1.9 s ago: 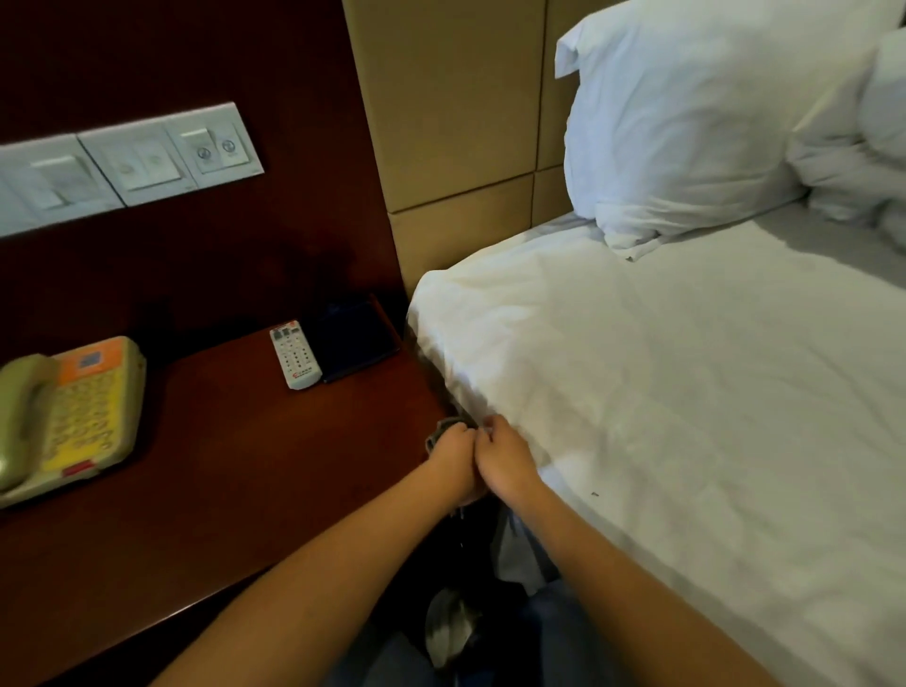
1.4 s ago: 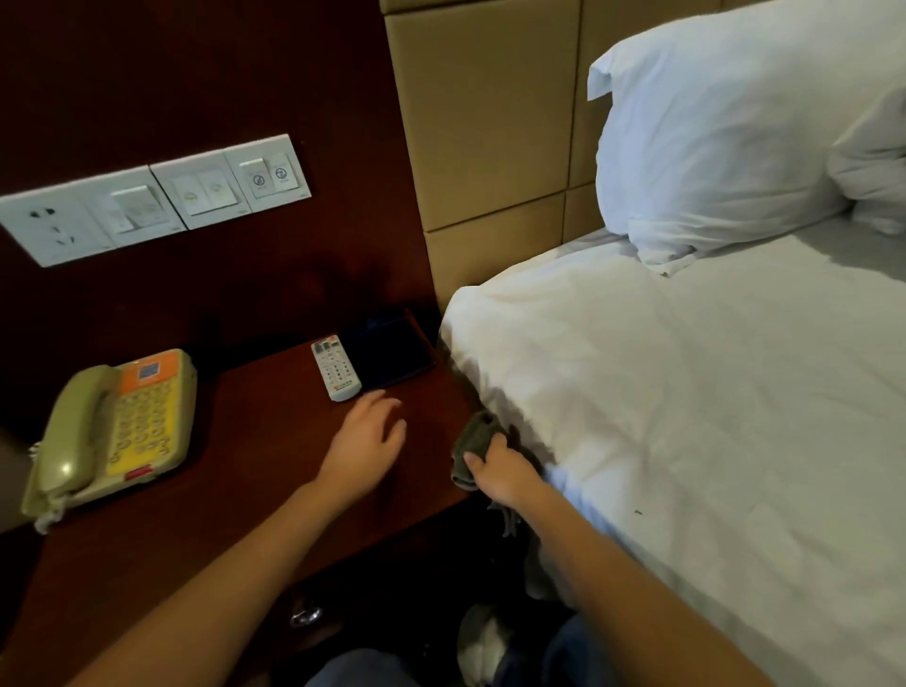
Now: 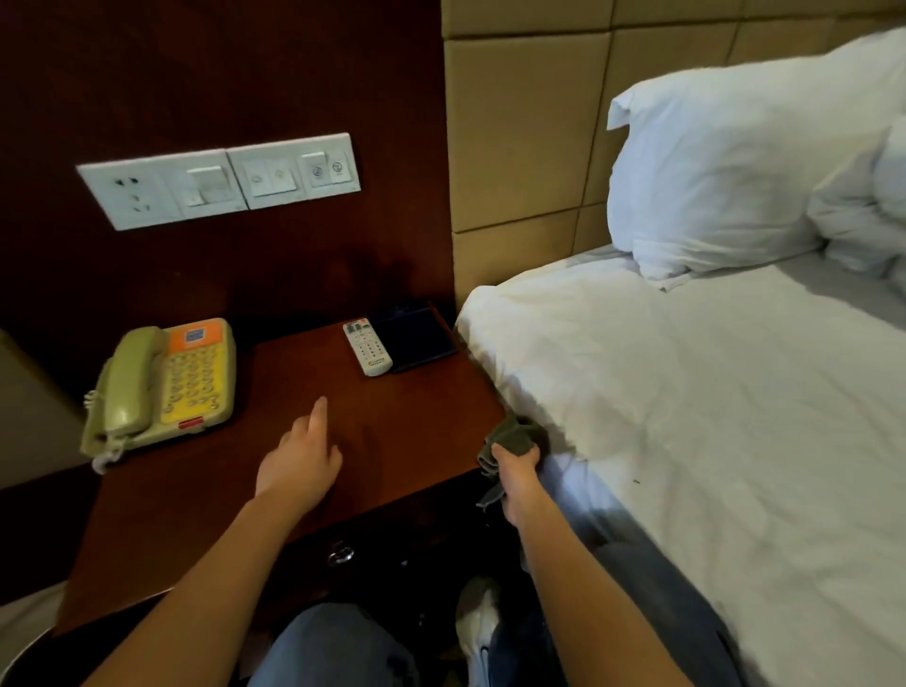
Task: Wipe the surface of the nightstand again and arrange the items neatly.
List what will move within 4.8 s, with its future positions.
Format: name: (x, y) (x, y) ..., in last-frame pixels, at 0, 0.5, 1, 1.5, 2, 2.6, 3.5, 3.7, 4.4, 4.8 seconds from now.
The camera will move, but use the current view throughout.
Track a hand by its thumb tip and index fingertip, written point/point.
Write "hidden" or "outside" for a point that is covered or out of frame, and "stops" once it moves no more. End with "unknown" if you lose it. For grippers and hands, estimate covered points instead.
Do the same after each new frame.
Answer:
gray-green cleaning cloth: (511, 442) (452, 486) (513, 432) (351, 477) (302, 422) (288, 340) (356, 459) (356, 465) (142, 506) (148, 500)
left hand: (338, 440)/(319, 389) (283, 464)/(270, 425) (351, 438)/(347, 403) (329, 447)/(329, 410) (311, 417)/(300, 395) (289, 346)/(283, 333) (368, 456)/(351, 431) (373, 460)/(354, 434) (138, 497)/(97, 477) (136, 494)/(95, 480)
right hand: (489, 445)/(518, 447) (416, 469)/(437, 501) (459, 433)/(508, 416) (356, 453)/(355, 420) (314, 440)/(305, 392) (296, 360)/(289, 326) (374, 495)/(365, 436) (374, 472)/(363, 434) (353, 377)/(370, 352) (397, 364)/(398, 346)

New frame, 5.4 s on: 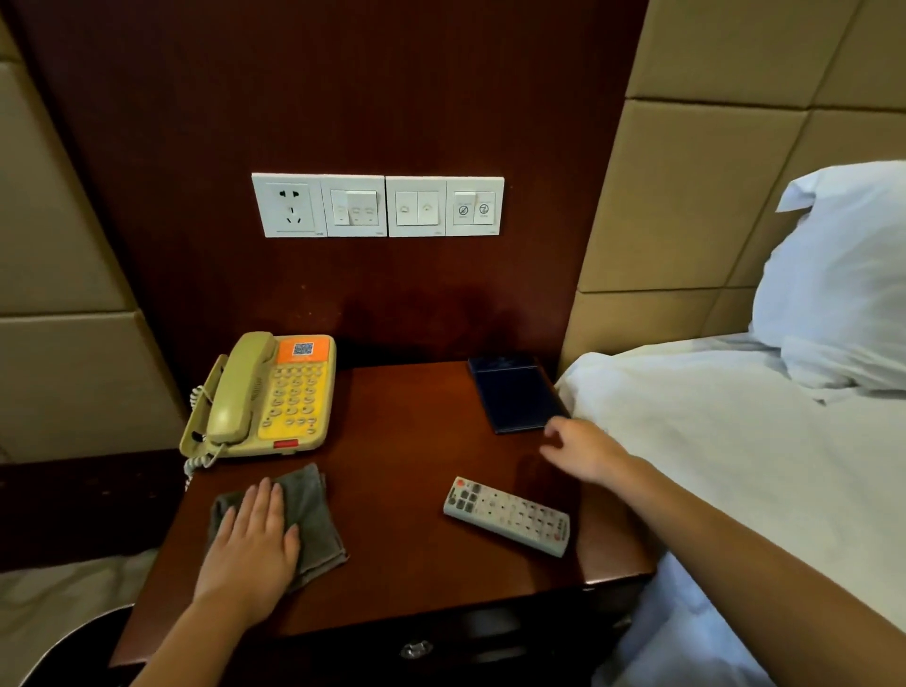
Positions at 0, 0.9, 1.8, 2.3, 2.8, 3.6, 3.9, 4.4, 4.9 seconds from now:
gray-green cleaning cloth: (283, 527) (300, 517) (301, 513) (300, 513) (304, 514) (298, 510) (318, 515) (352, 522) (384, 529)
white remote control: (507, 516) (507, 516) (507, 516) (507, 516) (507, 516) (491, 501) (449, 421) (416, 388) (424, 389)
dark blue notepad holder: (517, 394) (506, 394) (368, 406) stops
left hand: (296, 510)/(276, 469) (315, 506)/(297, 511) (313, 494)/(293, 496) (311, 500)/(284, 507) (316, 502)/(295, 511) (312, 507)/(295, 450) unknown
right hand: (538, 446)/(542, 434) (502, 409)/(547, 397) (380, 417)/(413, 400) (436, 466)/(469, 439) (387, 435)/(393, 402) (491, 529)/(494, 476) (440, 430)/(471, 406) (416, 419)/(427, 376) (445, 461)/(439, 433)

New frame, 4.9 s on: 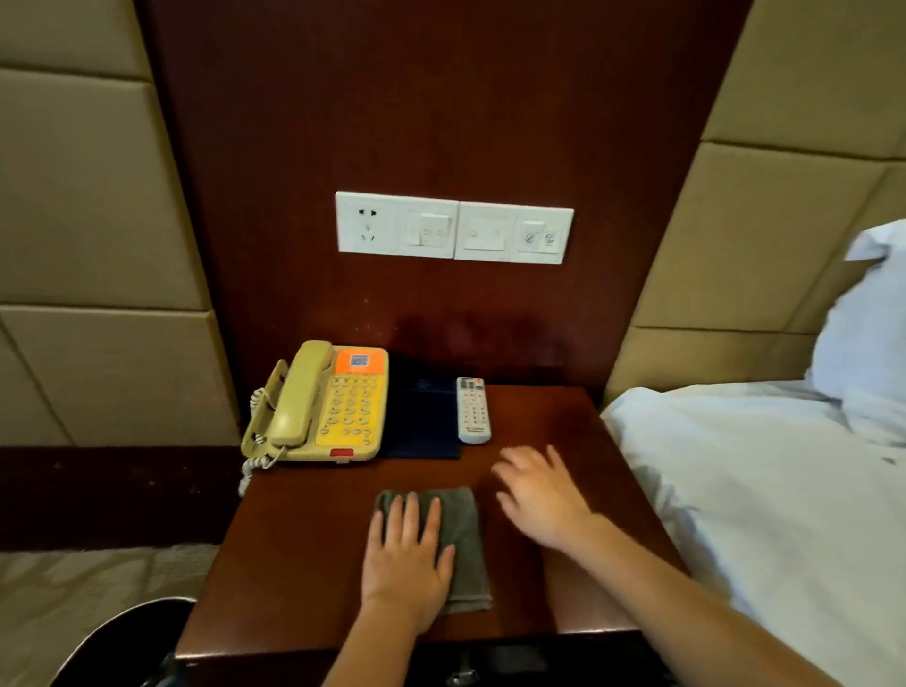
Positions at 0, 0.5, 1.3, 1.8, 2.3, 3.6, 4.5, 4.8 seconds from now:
gray-green cleaning cloth: (436, 548) (556, 536) (565, 393) (592, 439) (615, 526) (576, 422) (631, 550) (602, 481)
left hand: (453, 528)/(432, 484) (559, 533)/(543, 487) (564, 405)/(560, 372) (592, 446)/(584, 416) (631, 524)/(612, 473) (580, 425)/(567, 401) (635, 558)/(614, 512) (607, 483)/(590, 450)
right hand: (499, 485)/(491, 456) (563, 543)/(565, 496) (572, 392)/(572, 377) (599, 432)/(597, 422) (619, 519)/(620, 489) (582, 428)/(586, 408) (638, 559)/(642, 520) (609, 486)/(615, 458)

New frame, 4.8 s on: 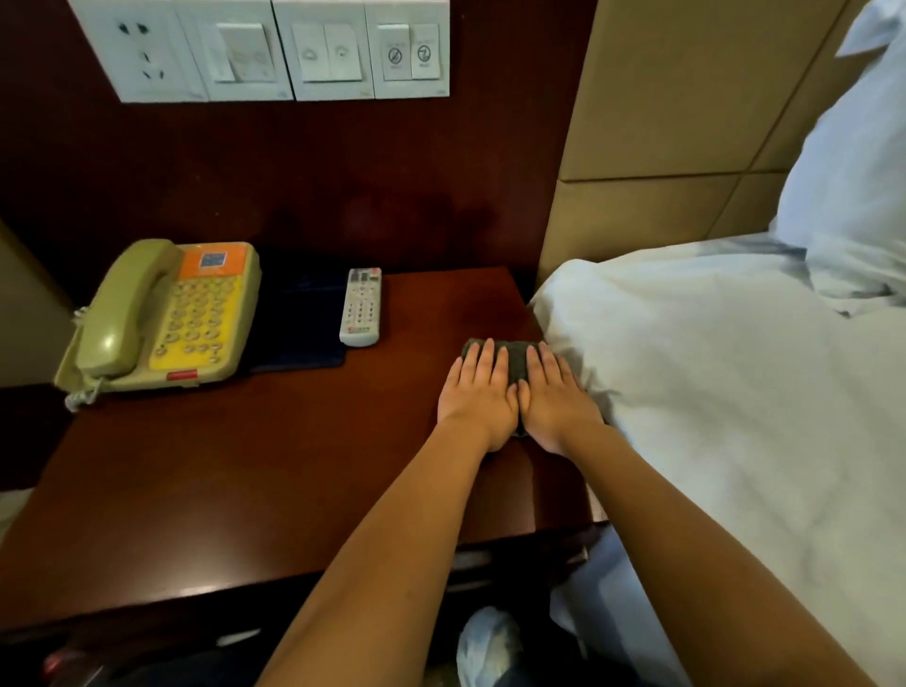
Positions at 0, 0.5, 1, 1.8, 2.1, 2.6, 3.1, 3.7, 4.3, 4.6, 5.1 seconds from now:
gray-green cleaning cloth: (512, 373) (477, 285) (467, 389) (112, 475) (38, 492) (75, 462) (2, 577) (298, 551) (551, 495) (569, 487) (563, 494)
left hand: (513, 375)/(500, 339) (474, 285)/(462, 262) (466, 394)/(447, 354) (102, 487)/(84, 437) outside/(48, 506) (63, 425)/(101, 442) outside/(45, 591) (307, 576)/(292, 495) (571, 509)/(581, 436) (611, 525)/(606, 438) (586, 526)/(597, 454)
right hand: (519, 377)/(532, 345) (482, 285)/(491, 265) (475, 397)/(476, 358) (110, 481)/(127, 429) (18, 508)/(35, 453) (59, 455)/(70, 408) outside (336, 581)/(304, 503) (602, 525)/(591, 455) (599, 525)/(606, 452) (589, 521)/(592, 496)

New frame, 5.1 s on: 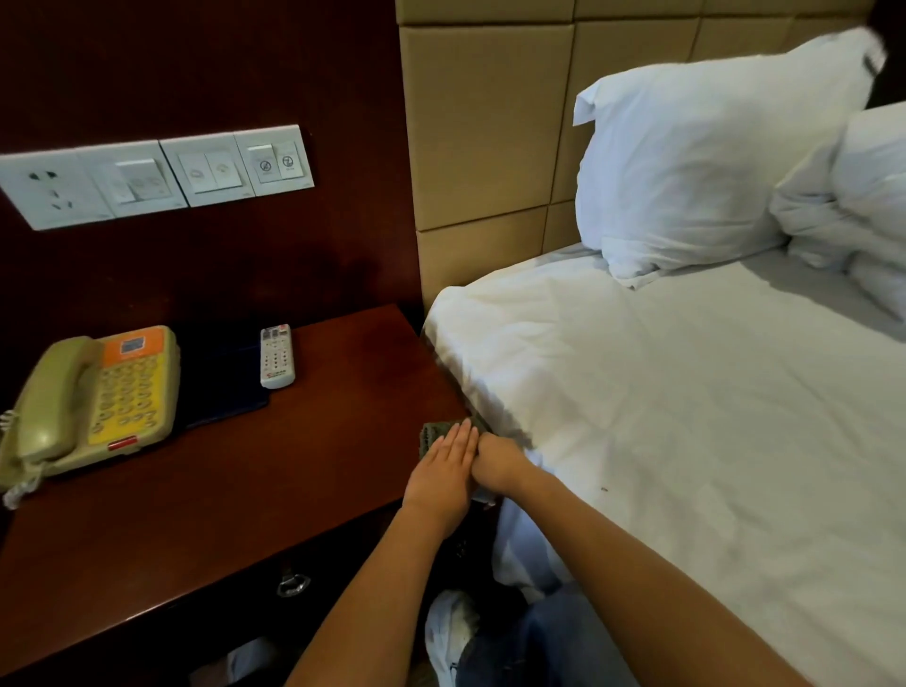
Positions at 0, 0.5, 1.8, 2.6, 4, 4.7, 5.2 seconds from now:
gray-green cleaning cloth: (456, 453) (432, 415) (388, 337) (234, 462) (119, 619) (158, 564) (149, 547)
left hand: (476, 471)/(473, 419) (440, 432)/(442, 377) (399, 355)/(397, 312) (222, 506)/(214, 439) (142, 677)/(114, 572) (182, 579)/(139, 519) (174, 562)/(140, 513)
right hand: (474, 464)/(478, 450) (439, 392)/(453, 399) (396, 328)/(412, 321) (205, 467)/(237, 432) (194, 614)/(160, 576) (182, 561)/(180, 514) (202, 549)/(175, 499)

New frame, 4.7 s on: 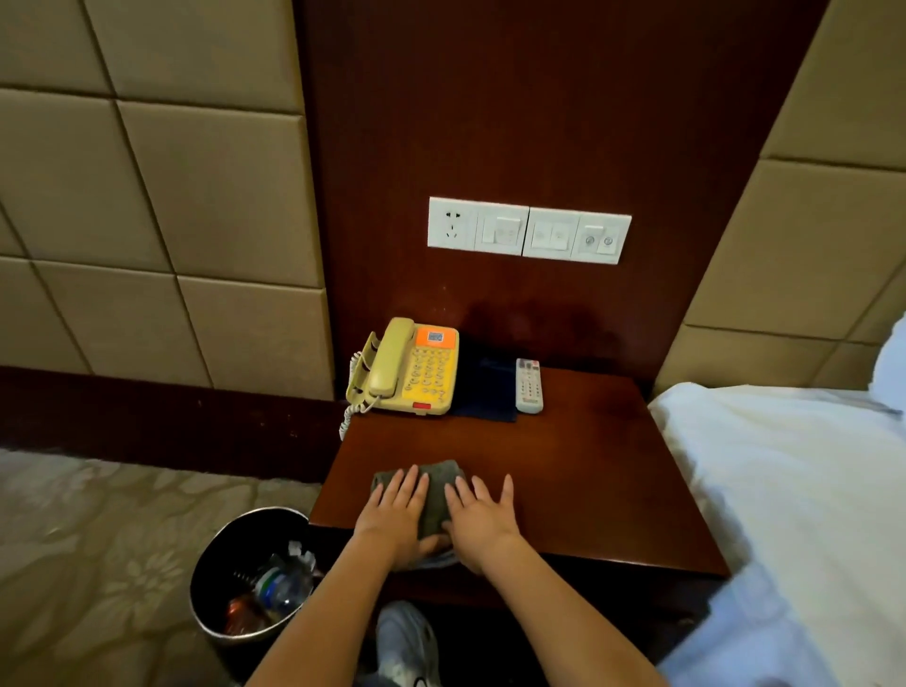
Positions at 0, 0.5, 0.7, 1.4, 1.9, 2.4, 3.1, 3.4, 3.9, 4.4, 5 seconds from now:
gray-green cleaning cloth: (429, 507) (427, 491) (423, 486) (452, 444) (555, 433) (496, 344) (530, 364) (532, 340) (522, 339) (488, 315) (497, 378)
left hand: (443, 528)/(424, 466) (443, 512)/(427, 463) (435, 547)/(430, 496) (441, 353)/(441, 349) (507, 265)/(516, 316) (413, 266)/(414, 263) (534, 248)/(542, 251) (548, 212)/(570, 220) (553, 156)/(540, 182) (453, 137)/(454, 178) (469, 282)/(506, 324)
right hand: (448, 514)/(449, 478) (459, 513)/(448, 465) (452, 546)/(440, 497) (491, 373)/(504, 388) (512, 254)/(495, 300) (628, 295)/(619, 302) (571, 252)/(544, 258) (564, 205)/(584, 208) (591, 256)/(612, 267) (567, 212)/(553, 220) (575, 228)/(580, 252)

